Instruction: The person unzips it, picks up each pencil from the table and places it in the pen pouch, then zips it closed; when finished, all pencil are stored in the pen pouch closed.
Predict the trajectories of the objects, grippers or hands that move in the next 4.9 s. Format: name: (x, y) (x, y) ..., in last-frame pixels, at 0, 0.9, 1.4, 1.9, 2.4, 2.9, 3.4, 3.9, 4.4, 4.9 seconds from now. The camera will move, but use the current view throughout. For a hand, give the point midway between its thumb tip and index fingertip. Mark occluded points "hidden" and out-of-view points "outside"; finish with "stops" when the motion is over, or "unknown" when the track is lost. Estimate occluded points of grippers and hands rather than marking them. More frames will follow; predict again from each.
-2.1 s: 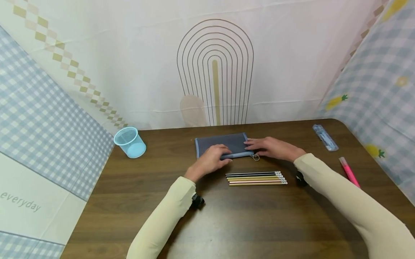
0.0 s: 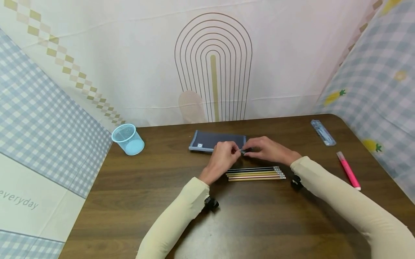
blue mesh zipper pouch: (218, 142) (233, 138) (231, 140) (232, 140) (232, 141) (232, 139) stops
black pencil: (254, 168) (254, 168) (254, 168) (254, 168) (254, 168) (254, 168) (249, 167) (247, 161) (237, 154) (230, 147)
left hand: (240, 151) (199, 146) (210, 152) (213, 146) (216, 146) (217, 145) (217, 144) (216, 145) (219, 145) (220, 146)
right hand: (246, 154) (265, 145) (262, 144) (262, 144) (257, 146) (254, 168) (253, 166) (248, 163) (241, 152) (235, 143)

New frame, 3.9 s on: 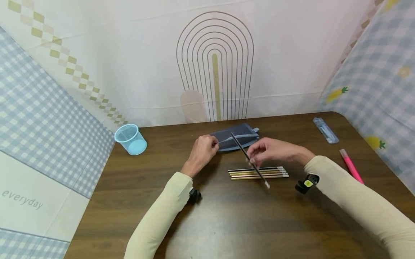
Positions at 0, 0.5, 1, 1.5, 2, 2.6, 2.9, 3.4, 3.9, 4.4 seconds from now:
black pencil: (250, 160) (240, 152) (232, 145) (234, 144) (235, 142) hidden hidden hidden hidden hidden
black and silver pencil: (255, 169) (255, 169) (255, 169) (255, 169) (255, 169) (255, 169) (255, 169) (253, 168) (252, 159) (247, 163)
right hand: (251, 162) (244, 151) (237, 142) (236, 141) (237, 142) (235, 143) (240, 147) (259, 167) (256, 160) (248, 162)

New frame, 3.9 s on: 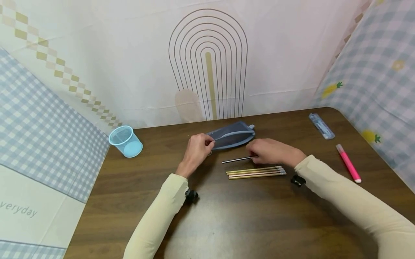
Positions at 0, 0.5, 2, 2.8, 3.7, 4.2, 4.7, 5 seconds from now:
black and silver pencil: (248, 158) (243, 163) (231, 139) hidden hidden hidden hidden hidden
yellow pencil: (254, 169) (254, 169) (254, 169) (254, 169) (249, 167) (240, 175) (236, 157) (232, 145)
right hand: (253, 159) (245, 161) (232, 139) (252, 166) (256, 163) (244, 176) (239, 156) (235, 144)

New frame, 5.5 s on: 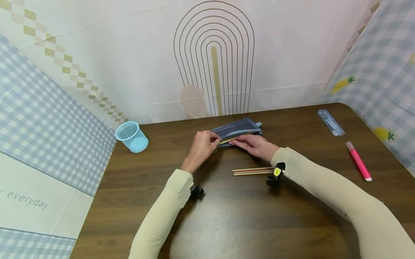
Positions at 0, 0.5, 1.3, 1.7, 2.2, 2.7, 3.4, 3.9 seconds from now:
yellow pencil: (259, 169) (259, 169) (259, 169) (257, 169) (257, 167) (247, 157) (240, 148) (235, 141)
right hand: (238, 136) (235, 137) (240, 154) (257, 166) (264, 166) (248, 158) (244, 146) (240, 137)

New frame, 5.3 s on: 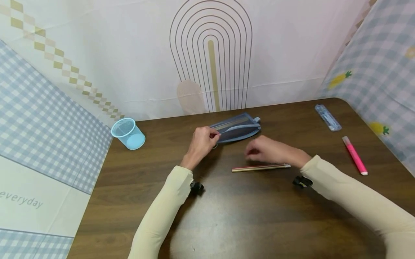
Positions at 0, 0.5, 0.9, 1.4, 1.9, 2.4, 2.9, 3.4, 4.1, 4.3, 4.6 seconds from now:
red pencil: (261, 167) (255, 166) (252, 157) (239, 155) (235, 142) (231, 137) (232, 134) hidden hidden hidden hidden
right hand: (248, 158) (258, 164) (255, 158) (241, 149) (241, 139) (237, 133) (238, 131) (238, 135) (263, 176) stops

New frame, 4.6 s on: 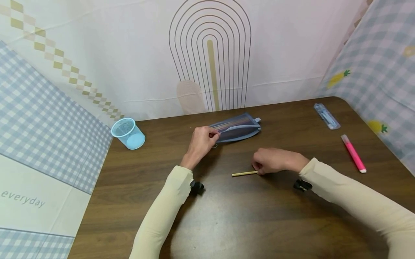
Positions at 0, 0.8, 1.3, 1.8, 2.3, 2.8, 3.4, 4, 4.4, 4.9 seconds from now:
yellow pencil: (258, 172) (240, 159) (236, 142) (232, 135) hidden hidden hidden hidden hidden hidden
left hand: (222, 134) (220, 134) (221, 134) (221, 135) (222, 138) (211, 138) (215, 142) stops
right hand: (261, 173) (240, 154) (241, 138) (239, 131) (239, 132) (245, 143) (239, 150) (222, 148) (222, 147) (226, 140)

